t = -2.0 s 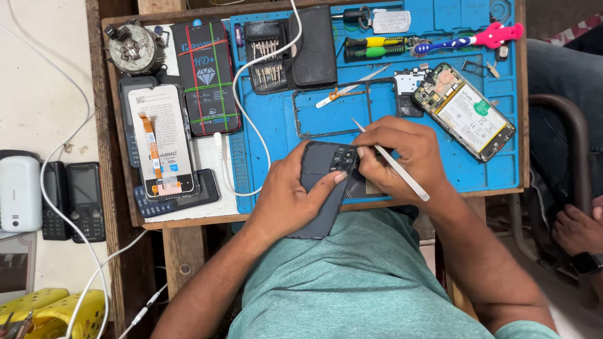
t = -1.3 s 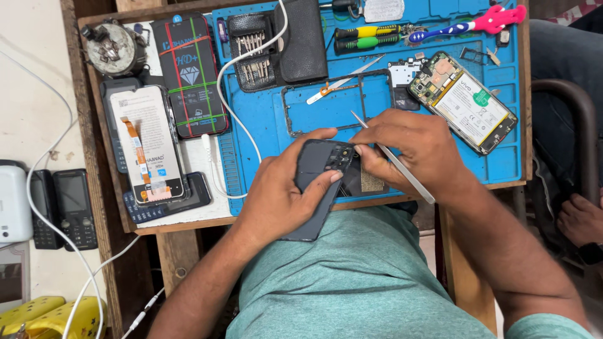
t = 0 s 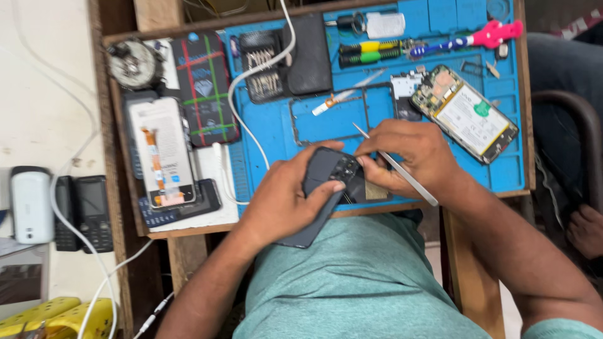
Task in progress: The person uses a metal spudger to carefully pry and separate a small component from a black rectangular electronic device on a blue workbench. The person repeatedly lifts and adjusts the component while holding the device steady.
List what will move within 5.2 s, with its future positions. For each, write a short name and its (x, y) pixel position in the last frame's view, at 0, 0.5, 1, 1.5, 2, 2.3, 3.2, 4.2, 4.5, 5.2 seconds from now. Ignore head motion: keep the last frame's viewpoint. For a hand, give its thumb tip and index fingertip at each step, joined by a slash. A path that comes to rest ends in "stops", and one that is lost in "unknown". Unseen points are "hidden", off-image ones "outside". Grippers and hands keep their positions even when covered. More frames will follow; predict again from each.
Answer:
phone back cover, pale blue outside and dark inside: (318, 197) (322, 191) (316, 175) (324, 144) (507, 105) (462, 113) stops
thin metal spudger: (396, 165) (395, 159) (413, 146) (414, 181) (535, 179) (501, 168) (444, 197) (413, 193) (401, 191) (401, 173)
black rectangular phone mid-frame: (342, 114) (342, 114) (342, 114) (342, 114) (342, 114) (342, 116) (325, 180) (323, 178) stops
left hand: (340, 187)/(340, 148) (346, 179)/(345, 140) (331, 153)/(328, 121) (307, 112)/(312, 92) (365, 128)/(361, 83) (335, 153)/(324, 90) (308, 213)/(309, 151) (365, 200)/(363, 148) (365, 197)/(366, 145) (364, 196)/(362, 143)
right hand: (363, 163)/(361, 154) (372, 154)/(372, 145) (375, 124)/(381, 142) (383, 161)/(381, 175) (512, 149)/(524, 145) (476, 151)/(494, 137) (423, 182)/(431, 171) (398, 181)/(405, 177) (386, 180)/(394, 178) (382, 165)/(387, 160)

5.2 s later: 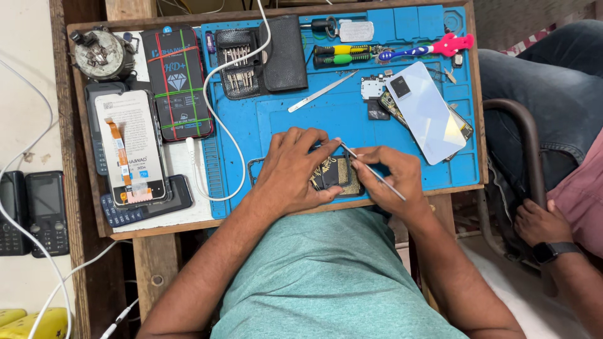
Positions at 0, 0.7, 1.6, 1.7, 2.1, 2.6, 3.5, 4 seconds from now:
thin metal spudger: (372, 171) (378, 160) (375, 154) (373, 153) (366, 161) (381, 153) (391, 174) (383, 175)
left hand: (338, 194)/(336, 143) (338, 188)/(334, 134) (339, 188)/(336, 132) (339, 186)/(335, 131) (333, 192)/(331, 135) (336, 199)/(332, 131) (324, 182)/(317, 140) (331, 192)/(327, 148)
right hand: (355, 164)/(359, 160) (359, 154)/(359, 149) (353, 149)/(353, 144) (350, 149)/(350, 144) (345, 160)/(347, 154) (354, 150)/(357, 145) (364, 164)/(371, 159) (358, 167)/(365, 161)

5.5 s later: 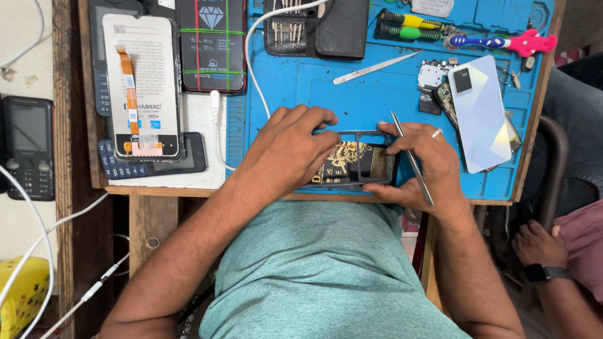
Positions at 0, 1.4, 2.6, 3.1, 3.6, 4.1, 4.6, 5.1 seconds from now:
thin metal spudger: (413, 158) (404, 161) (403, 189) (419, 184) (421, 182) (420, 170) (404, 165) (416, 165)
black rectangular phone mid-frame: (336, 158) (337, 159) (327, 162) (327, 166) (326, 168) (330, 164) stops
left hand: (332, 151)/(334, 142) (323, 154)/(332, 140) (359, 195)/(370, 136) (359, 200)/(370, 139) (359, 204)/(372, 141) (362, 205)/(363, 113) (358, 201)/(363, 111) (361, 199)/(364, 113)
right hand: (365, 186)/(394, 150) (358, 184)/(387, 155) (390, 175)/(395, 169) (401, 172)/(405, 168) (399, 170)/(405, 167) (393, 162)/(398, 157) (383, 158)/(388, 154) (392, 158)/(397, 155)

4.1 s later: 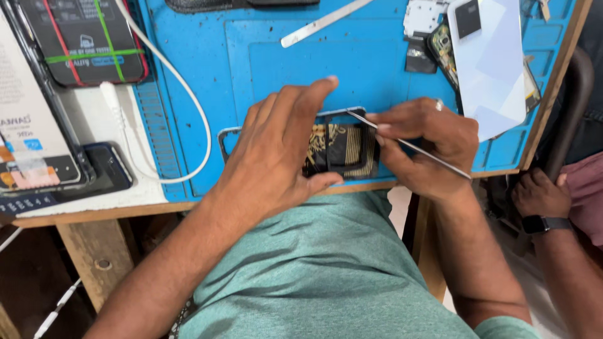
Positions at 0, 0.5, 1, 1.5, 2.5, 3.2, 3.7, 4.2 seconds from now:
thin metal spudger: (409, 144) (390, 137) (405, 137) (404, 140) (412, 148) (396, 198) (396, 164) (393, 151)
left hand: (341, 191)/(331, 82) (336, 185)/(330, 79) (340, 183)/(333, 81) (338, 181)/(336, 91) (338, 182)/(341, 105) stops
right hand: (376, 135)/(381, 129) (364, 129)/(369, 126) (375, 128)/(381, 125) (372, 125)/(376, 121) (387, 130)/(391, 129) (379, 172)/(388, 171) (379, 143)/(386, 139) (375, 130)/(381, 130)

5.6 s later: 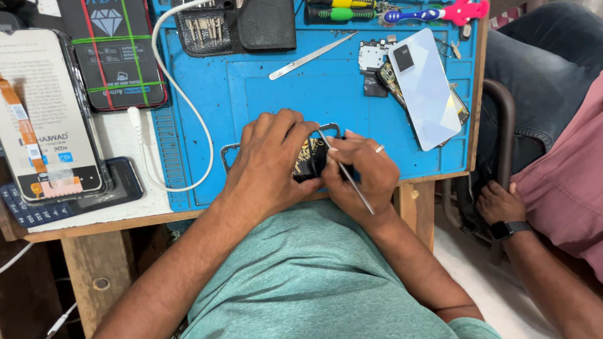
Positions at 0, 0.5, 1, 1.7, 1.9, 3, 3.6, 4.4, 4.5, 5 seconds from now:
thin metal spudger: (346, 172) (368, 164) (362, 136) (395, 168) (376, 174) (385, 163) (372, 160) (357, 144) (374, 139) (359, 154)
black rectangular phone mid-frame: (283, 160) (283, 160) (282, 154) (281, 149) (280, 146) (285, 138) stops
left hand: (320, 189)/(317, 128) (321, 190)/(315, 128) (316, 193)/(320, 123) (295, 189)/(299, 115) (296, 183)/(232, 109) (305, 166)/(267, 85) (306, 162)/(254, 88) (306, 163)/(276, 94) (307, 164)/(278, 96) (308, 164)/(272, 96)
right hand: (336, 152)/(341, 149) (354, 145)/(359, 140) (340, 129)/(345, 123) (378, 152)/(378, 136) (358, 165)/(362, 152) (360, 153)/(363, 148) (347, 149)/(349, 145) (333, 132)/(335, 129) (348, 129)/(350, 126) (335, 139)/(336, 138)

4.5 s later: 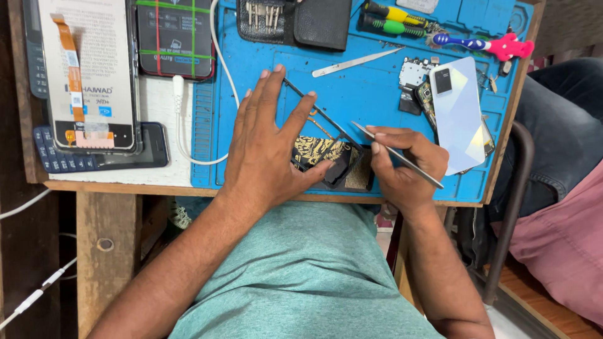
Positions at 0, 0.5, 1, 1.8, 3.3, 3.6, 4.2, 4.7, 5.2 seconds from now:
thin metal spudger: (398, 154) (381, 166) (378, 171) (375, 168) (398, 194) (384, 180) stops
left hand: (326, 167)/(313, 95) (327, 167)/(307, 94) (328, 170)/(310, 91) (329, 168)/(311, 89) (324, 169)/(302, 92) stops
right hand: (373, 140)/(377, 137) (359, 147)/(361, 146) (360, 149)/(363, 148) (355, 144)/(358, 141) (380, 172)/(383, 170) (366, 163)/(370, 161) stops

